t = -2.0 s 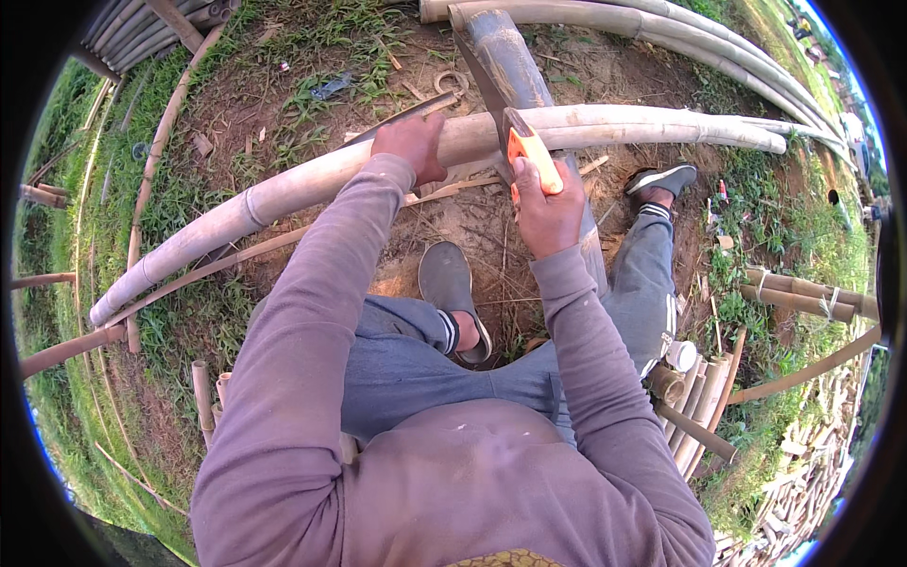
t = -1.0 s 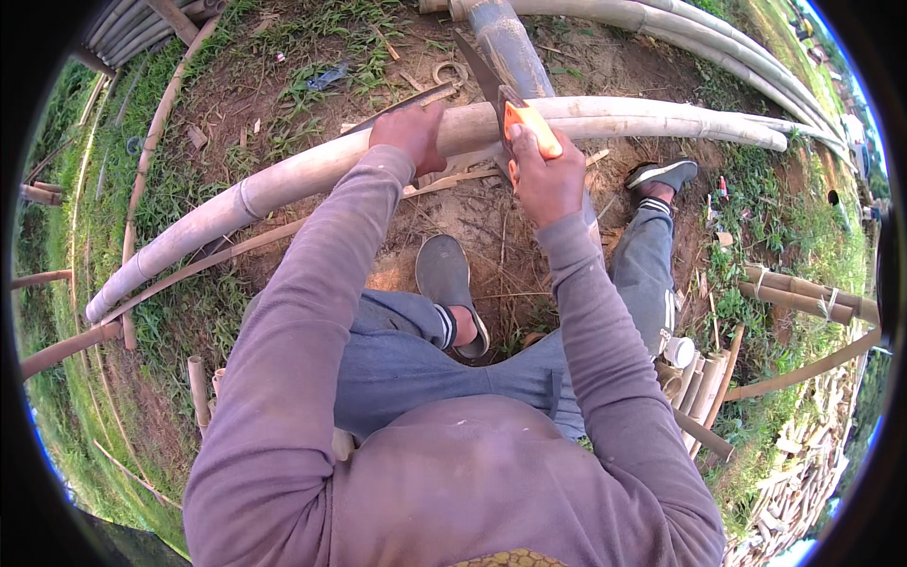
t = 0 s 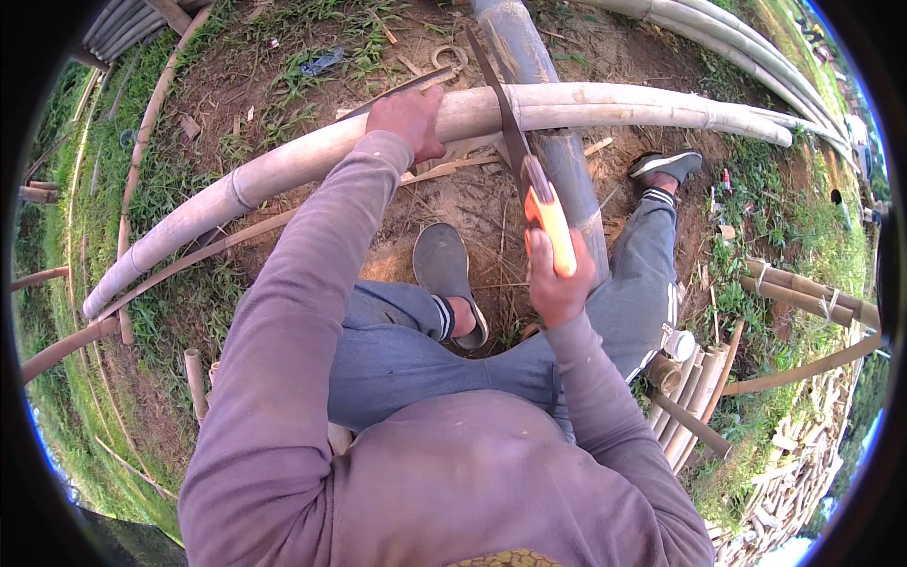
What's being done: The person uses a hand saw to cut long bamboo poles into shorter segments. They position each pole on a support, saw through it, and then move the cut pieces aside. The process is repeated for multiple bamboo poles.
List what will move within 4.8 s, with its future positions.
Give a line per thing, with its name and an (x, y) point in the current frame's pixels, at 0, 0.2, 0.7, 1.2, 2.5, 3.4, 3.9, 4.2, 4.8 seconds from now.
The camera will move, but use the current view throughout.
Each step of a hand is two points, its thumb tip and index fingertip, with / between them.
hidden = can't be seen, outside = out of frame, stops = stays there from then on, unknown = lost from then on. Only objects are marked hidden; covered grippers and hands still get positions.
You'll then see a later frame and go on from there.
hand saw with orange handle: (530, 167) (515, 110) (517, 107) (515, 96) (548, 268) (523, 188) (514, 137) (529, 199) (514, 136)
thick pale bamboo pole: (295, 163) (292, 160) (296, 158) (296, 155) (282, 168) (276, 170) (277, 164) (281, 164) (284, 163)
right hand: (534, 230)/(542, 234) (523, 179)/(530, 189) (518, 164)/(526, 176) (519, 151)/(525, 161) (542, 320)/(555, 314) (517, 253)/(531, 254) (508, 187)/(523, 196) (527, 262)/(542, 261) (507, 191)/(524, 198)

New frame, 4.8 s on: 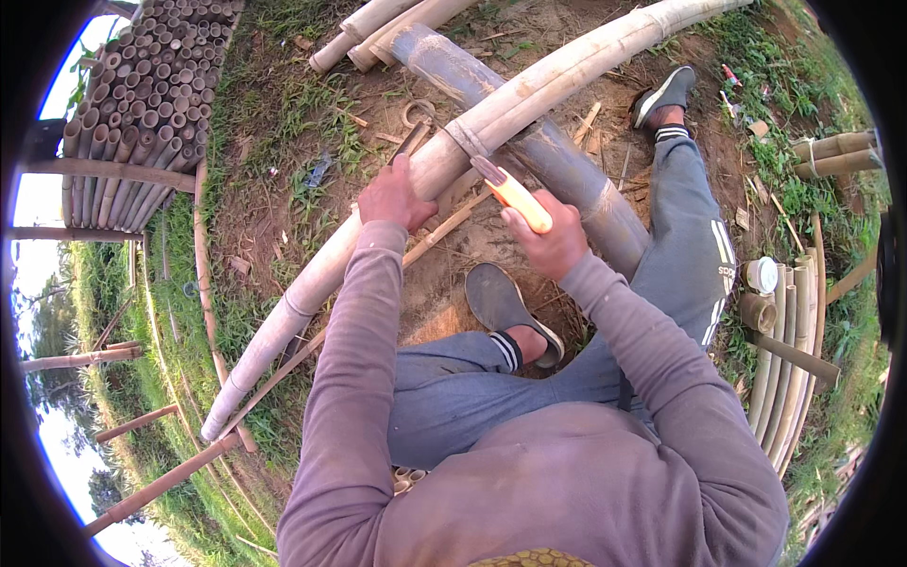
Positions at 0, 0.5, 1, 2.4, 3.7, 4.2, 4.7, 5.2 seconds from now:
hand saw with orange handle: (483, 167) (502, 192) (532, 233) (530, 235) (509, 201) (514, 205) (475, 164) (526, 232)
thick pale bamboo pole: (319, 276) (317, 281) (313, 284) (313, 288) (307, 283) (307, 284) (304, 282) (298, 289)
left hand: (432, 207)/(403, 168) (429, 206)/(400, 169) (427, 206)/(397, 166) (421, 211)/(392, 171) (421, 202)/(391, 165) (420, 203)/(389, 161) (419, 201)/(387, 154) (406, 229)/(370, 165)
right hand: (502, 219)/(523, 216) (521, 249)/(540, 241) (553, 291)/(569, 284) (551, 299)/(568, 290) (528, 259)/(547, 256) (535, 263)/(548, 258) (492, 216)/(509, 210) (561, 331)/(564, 292)

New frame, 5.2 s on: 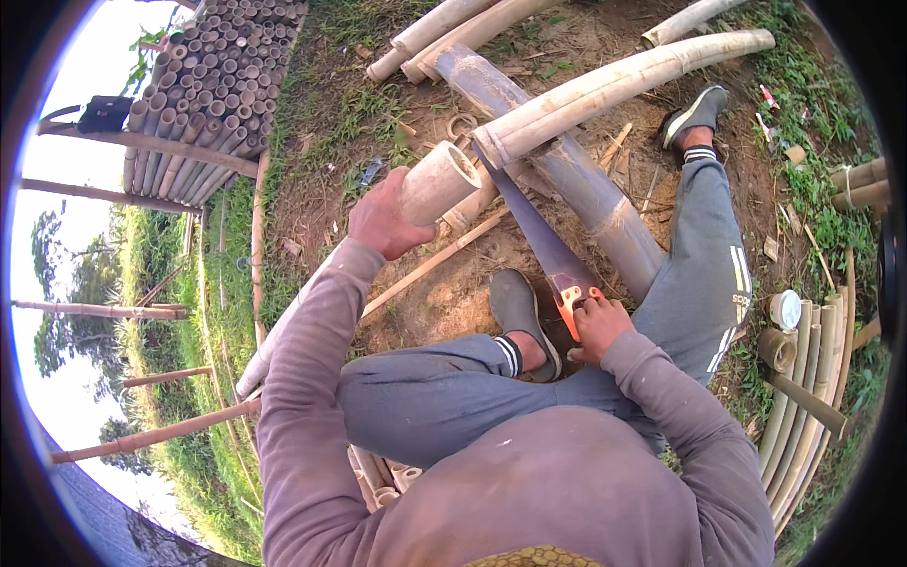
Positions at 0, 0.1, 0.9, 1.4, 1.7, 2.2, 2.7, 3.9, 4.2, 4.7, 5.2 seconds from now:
thick pale bamboo pole: (333, 266) (318, 306) (353, 295) (325, 258) (326, 368) (403, 550) (450, 521) hidden hidden hidden hidden
cracked thick bamboo piece: (624, 81) (624, 81) (624, 81) (624, 81) (624, 81) (624, 81) (624, 81) (552, 126) (573, 103) hidden hidden
left hand: (432, 229)/(407, 170) (436, 264)/(413, 199) (287, 348)/(297, 323) (282, 295)/(304, 260) (291, 437)/(300, 400) outside outside (324, 337)/(309, 272) (402, 305)/(383, 236) unknown
right hand: (568, 342)/(576, 306) (525, 297)/(544, 243) (688, 44)/(660, 47) unknown

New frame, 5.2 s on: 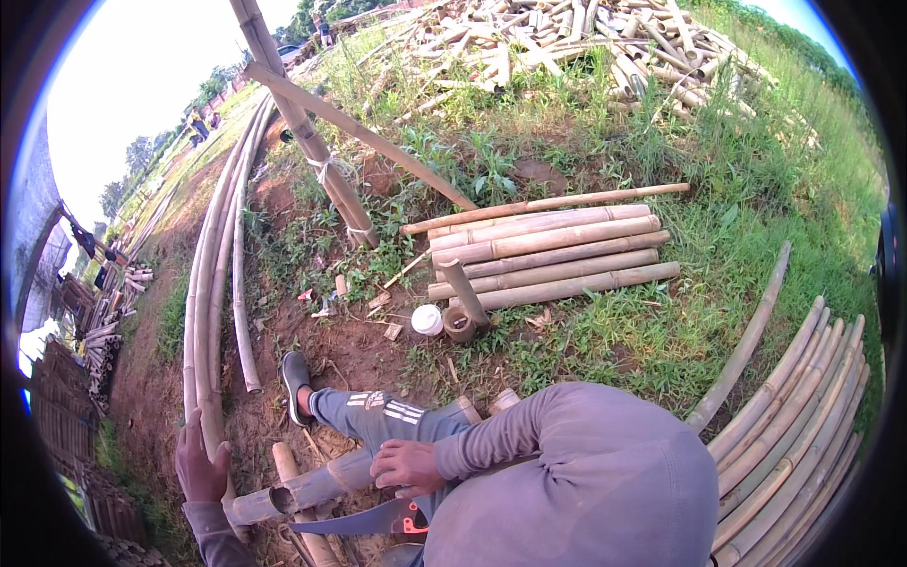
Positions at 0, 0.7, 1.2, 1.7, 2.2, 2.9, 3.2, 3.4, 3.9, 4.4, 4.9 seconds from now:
long slender grey bamboo pole: (238, 255) (238, 255) (238, 255) (238, 255) (238, 255) (245, 305) (249, 309) (244, 308) (193, 384) (192, 474) (189, 501)
left hand: (222, 450)/(195, 409) (270, 504)/(251, 478) outside/(255, 566) outside outside outside outside outside (320, 523)/(289, 514) outside outside
right hand: (404, 496)/(383, 486) (429, 471)/(413, 460) (426, 469)/(411, 462) (421, 466)/(407, 460) (386, 461)/(374, 452) (255, 370)/(274, 361) (259, 361)/(263, 361) (265, 373)/(265, 376) outside (232, 383)/(242, 391) (266, 549)/(283, 542)

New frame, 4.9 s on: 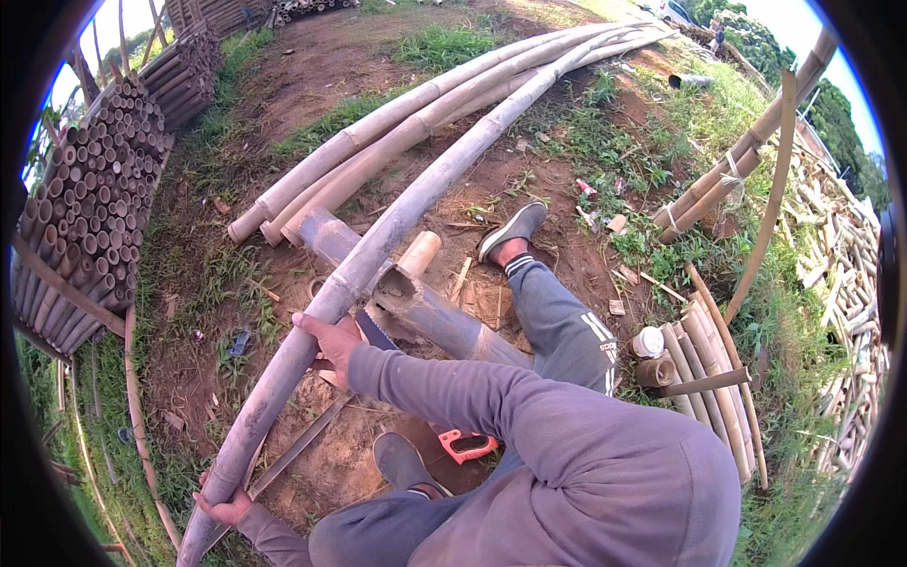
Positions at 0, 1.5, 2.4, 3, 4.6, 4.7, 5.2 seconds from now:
long slender grey bamboo pole: (390, 234) (312, 318) (385, 217) (388, 247) (257, 421) stops
thin split bamboo measuring strip: (291, 456) (291, 456) (291, 456) (291, 456) (267, 512) (264, 515) (248, 503)
left hand: (191, 491)/(197, 474) (190, 472)/(206, 484) (174, 468)/(185, 466) (143, 504)/(151, 496) (300, 495)/(290, 496) (296, 492)/(288, 496) (278, 463)/(276, 478)
right hand: (299, 305)/(316, 311) (381, 331)/(384, 318) (365, 212)/(373, 222) (349, 251)/(349, 253) (382, 424)/(354, 404) (385, 425)/(358, 407) (393, 394)/(366, 380)

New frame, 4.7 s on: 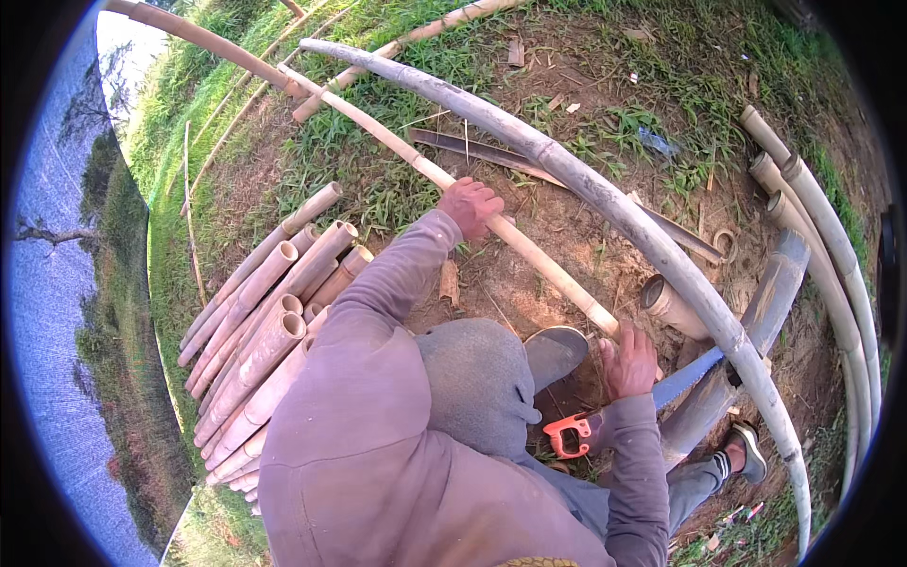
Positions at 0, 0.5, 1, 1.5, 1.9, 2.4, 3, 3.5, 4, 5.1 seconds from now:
hand saw with orange handle: (663, 390) (663, 390) (663, 390) (663, 390) (663, 390) (663, 390) (663, 390) (630, 397) (616, 417) (616, 449)
long slender grey bamboo pole: (616, 208) (616, 208) (616, 208) (616, 208) (616, 208) (616, 208) (616, 208) (714, 316) stops
thin split bamboo measuring strip: (453, 189) (473, 173) (474, 155) (476, 151) (482, 150) (487, 152) (576, 171) (598, 182) (598, 176) (593, 169)
left hand: (495, 225)/(487, 215) (543, 216)/(520, 213) (537, 194)/(518, 189) (541, 190)/(519, 182) (547, 188)/(528, 182) (552, 191)/(534, 183) (593, 209)/(608, 182) (617, 220)/(636, 208) (622, 210)/(636, 200) (627, 207)/(635, 197)
right hand: (604, 347)/(625, 317) (645, 367)/(663, 338) (644, 340)/(660, 310) (654, 332)/(671, 303) (663, 335)/(679, 305) (666, 338)/(684, 308) (700, 297)/(715, 281) (563, 419)/(579, 408) (549, 445)/(573, 435) (568, 495)/(600, 485)

